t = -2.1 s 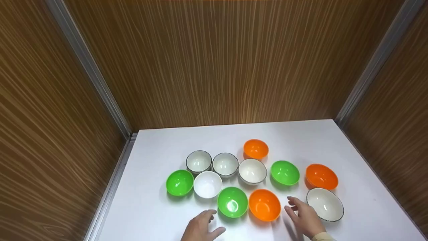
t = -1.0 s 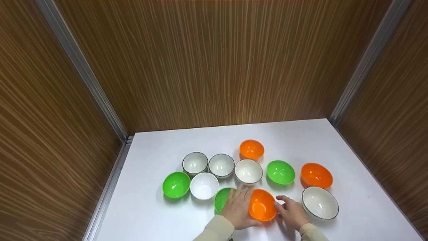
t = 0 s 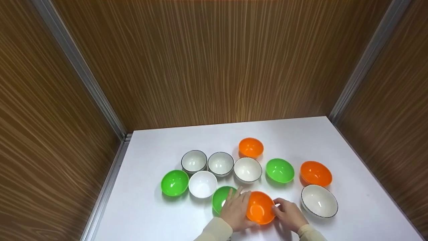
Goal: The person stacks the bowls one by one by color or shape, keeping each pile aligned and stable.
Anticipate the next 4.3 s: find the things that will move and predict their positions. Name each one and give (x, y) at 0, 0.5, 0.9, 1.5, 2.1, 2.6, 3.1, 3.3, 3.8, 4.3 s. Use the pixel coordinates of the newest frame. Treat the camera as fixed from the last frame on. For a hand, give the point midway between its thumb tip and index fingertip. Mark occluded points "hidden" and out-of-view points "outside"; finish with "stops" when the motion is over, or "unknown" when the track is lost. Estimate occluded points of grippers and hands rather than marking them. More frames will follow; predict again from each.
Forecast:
orange plastic bowl: (259, 208) (251, 209) (243, 207) stops
green plastic bowl: (222, 199) (212, 206) (203, 209) (202, 213) (202, 213) (202, 213) (202, 213) (206, 215) (205, 216) (211, 209)
left hand: (259, 205) (249, 206) (242, 204) (241, 200) (235, 195) (192, 195) (194, 208) (197, 212) (197, 210) (204, 204)
right hand: (274, 204) (264, 204) (257, 203) (257, 202) (259, 200) (269, 197) (269, 195) (268, 194) (267, 193) (262, 187)

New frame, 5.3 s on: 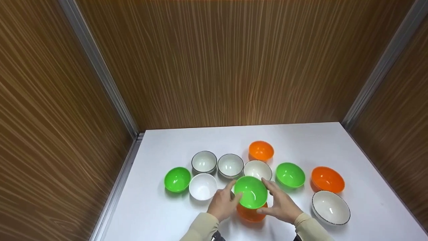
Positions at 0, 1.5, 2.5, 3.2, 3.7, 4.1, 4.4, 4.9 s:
left hand: (244, 185) (248, 201) (247, 202) (246, 201) (241, 202) (226, 195) (204, 190) (197, 192)

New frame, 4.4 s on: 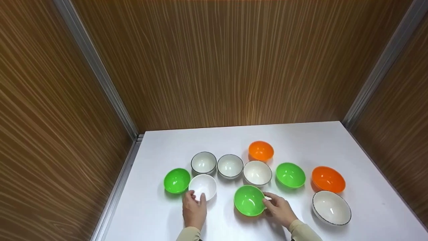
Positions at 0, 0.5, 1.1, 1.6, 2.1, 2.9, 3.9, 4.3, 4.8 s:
green plastic bowl: (250, 201) (250, 201) (250, 201) (250, 201) (250, 200) (252, 202) (252, 213) hidden hidden
plain white plastic bowl: (203, 188) (203, 188) (204, 189) (206, 191) (214, 191) (231, 189) (249, 198) stops
left hand: (203, 191) (197, 193) (200, 195) (201, 197) (208, 196) (222, 191) (238, 193) stops
right hand: (265, 193) (266, 194) (266, 194) (262, 200) stops

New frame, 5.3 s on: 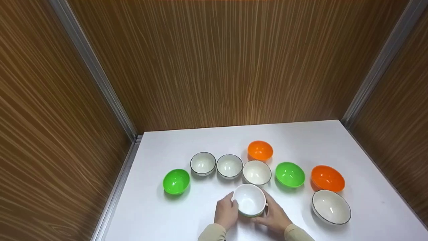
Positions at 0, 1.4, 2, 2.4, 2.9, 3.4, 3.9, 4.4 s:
left hand: (239, 193) (242, 195) (247, 200) stops
right hand: (259, 201) (259, 201) (258, 201) (259, 201) (259, 201) (259, 201) (279, 196) (297, 185)

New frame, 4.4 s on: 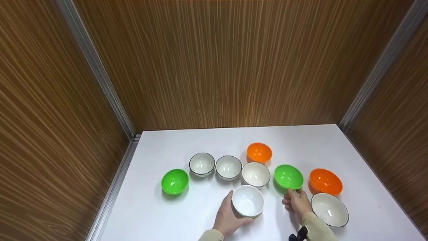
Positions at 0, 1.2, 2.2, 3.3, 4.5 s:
plain white plastic bowl: (248, 201) (248, 201) (248, 201) (254, 213) hidden
green plastic bowl: (288, 177) (288, 177) (269, 174) (248, 196) (249, 199)
left hand: (246, 202) (246, 201) (244, 191) (246, 196) (246, 199)
right hand: (296, 187) (296, 184) (281, 177) (263, 186) (263, 188)

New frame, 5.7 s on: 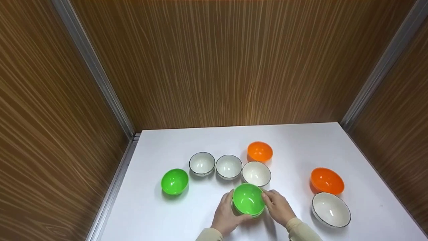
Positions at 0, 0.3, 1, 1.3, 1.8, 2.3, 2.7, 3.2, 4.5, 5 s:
green plastic bowl: (249, 199) (249, 200) (249, 200) (249, 199) (249, 199) (249, 199) (249, 200) (249, 199) (251, 209) hidden
green plastic bowl: (175, 182) (175, 182) (175, 182) (175, 182) (175, 182) (175, 183) (176, 185) (190, 180) (243, 191) (246, 196)
left hand: (246, 199) (245, 200) (190, 182) (170, 186) (171, 187) (171, 189) (171, 190) (183, 183) (233, 186) (235, 186)
right hand: (264, 189) (264, 189) (269, 196) (262, 201) (259, 199) stops

